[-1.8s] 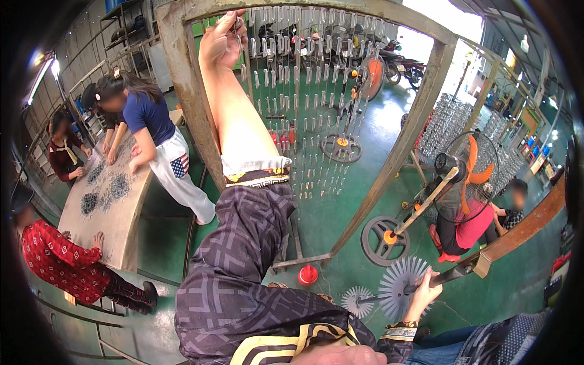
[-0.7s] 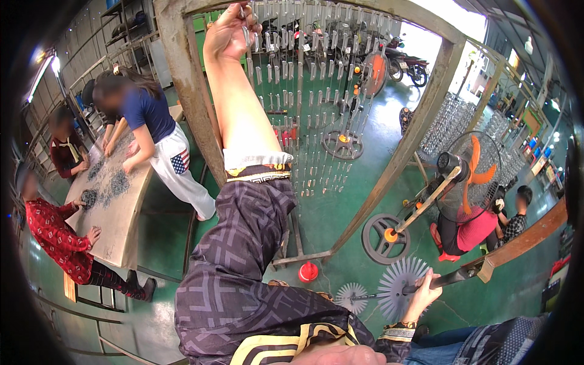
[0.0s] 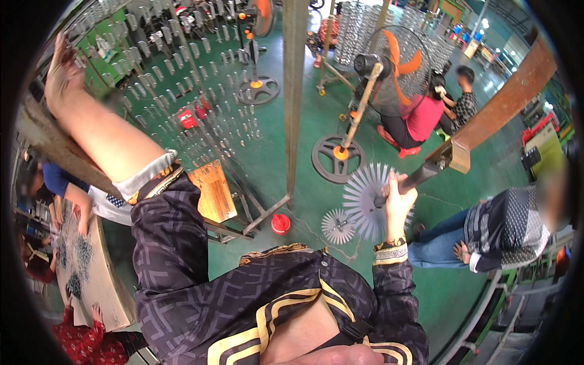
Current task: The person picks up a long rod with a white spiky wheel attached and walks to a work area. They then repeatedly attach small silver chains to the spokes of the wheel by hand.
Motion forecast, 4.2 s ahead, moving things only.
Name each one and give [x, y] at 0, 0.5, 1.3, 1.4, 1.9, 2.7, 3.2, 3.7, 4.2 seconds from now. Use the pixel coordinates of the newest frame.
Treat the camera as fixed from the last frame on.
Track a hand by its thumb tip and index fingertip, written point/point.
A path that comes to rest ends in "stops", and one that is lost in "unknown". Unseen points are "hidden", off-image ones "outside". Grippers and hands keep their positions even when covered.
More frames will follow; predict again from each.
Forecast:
small silver chain: [91, 71] [131, 110] [325, 218] [332, 222] [342, 228] hidden hidden hidden hidden
small silver chain: hidden hidden hidden hidden hidden [110, 72] [115, 71] [115, 70] [125, 62]
left hand: [60, 40]/[65, 37] [102, 86]/[109, 76] [326, 214]/[323, 209] [331, 219]/[328, 214] [340, 227]/[337, 220] [75, 39]/[79, 38] [80, 26]/[95, 14] [81, 35]/[88, 31] [84, 28]/[91, 25]
right hand: [392, 174]/[392, 186] [398, 172]/[397, 184] [407, 170]/[406, 187] [405, 171]/[405, 186] [401, 171]/[402, 186] [403, 163]/[403, 180] stops

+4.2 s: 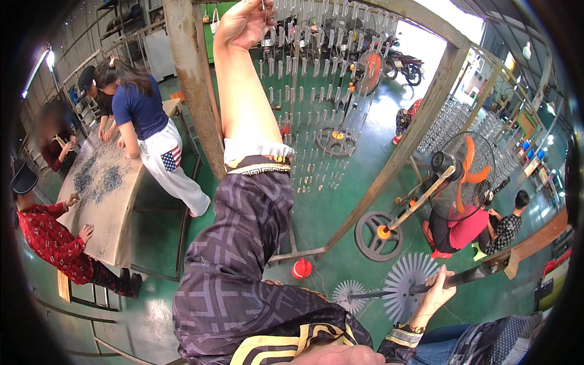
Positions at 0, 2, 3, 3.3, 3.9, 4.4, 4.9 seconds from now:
small silver chain: [270, 62] [361, 298] hidden hidden hidden hidden hidden
left hand: [247, 0]/[255, 3] [364, 293]/[364, 290] [364, 232]/[363, 229] [259, 34]/[255, 30] outside outside outside

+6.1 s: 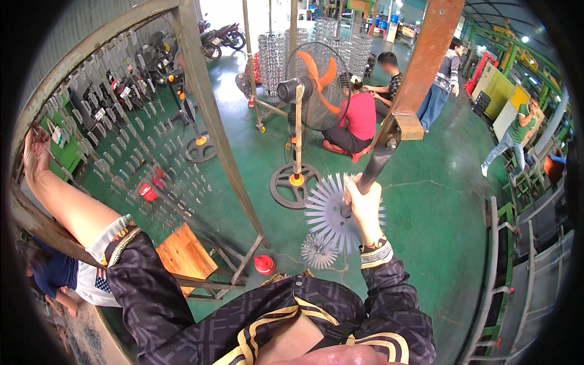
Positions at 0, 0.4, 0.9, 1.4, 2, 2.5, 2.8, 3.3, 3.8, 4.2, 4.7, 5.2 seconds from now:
long rod with white spiky wheels: [346, 212] [345, 210] [342, 210] [341, 212] [338, 214] [337, 215] [337, 215] [338, 213] [335, 212] stops
small silver chain: [57, 151] [69, 170] [163, 199] [286, 237] [310, 243] hidden hidden hidden hidden hidden hidden hidden
small silver chain: hidden hidden hidden hidden hidden hidden hidden [80, 148] [79, 153] [80, 153] [84, 170] [161, 199]
left hand: [31, 132]/[35, 125] [38, 139]/[40, 128] [149, 185]/[146, 174] [288, 236]/[284, 228] [309, 243]/[305, 236] [279, 236]/[270, 221] [80, 153]/[75, 151] [47, 111]/[51, 109] [43, 110]/[48, 107] [45, 108]/[48, 107] [40, 124]/[43, 120] [145, 181]/[143, 176]

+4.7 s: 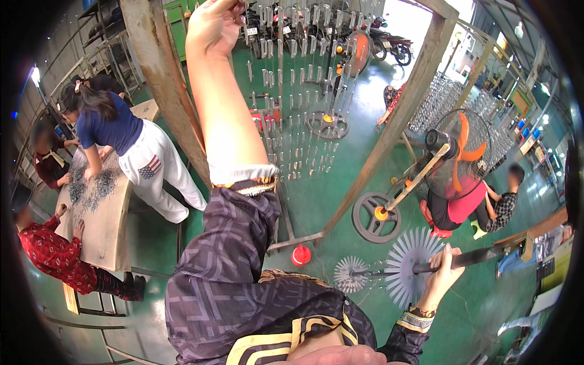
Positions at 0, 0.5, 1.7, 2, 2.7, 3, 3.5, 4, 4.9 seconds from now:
small silver chain: [250, 66] [313, 151] [375, 266] hidden hidden hidden hidden hidden hidden
left hand: outside [311, 126]/[312, 120] [374, 262]/[374, 256] [366, 244]/[368, 234] outside outside outside outside outside

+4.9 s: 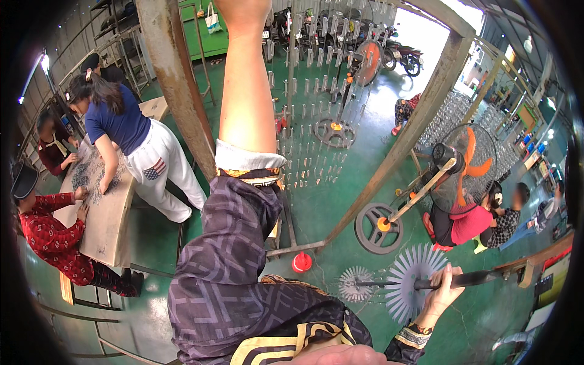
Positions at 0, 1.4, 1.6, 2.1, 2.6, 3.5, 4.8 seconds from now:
small silver chain: [271, 53] [372, 279] [373, 283] [370, 277] [370, 269] [369, 272] [370, 278]
left hand: outside [370, 275]/[372, 274] [372, 280]/[374, 280] [370, 271]/[372, 268] [372, 263]/[372, 259] [371, 263]/[371, 262] [371, 278]/[372, 269]
right hand: [451, 264]/[446, 279] [446, 274]/[445, 287] [445, 276]/[443, 288] [441, 274]/[440, 285] [440, 270]/[439, 281] [438, 268]/[436, 279] unknown

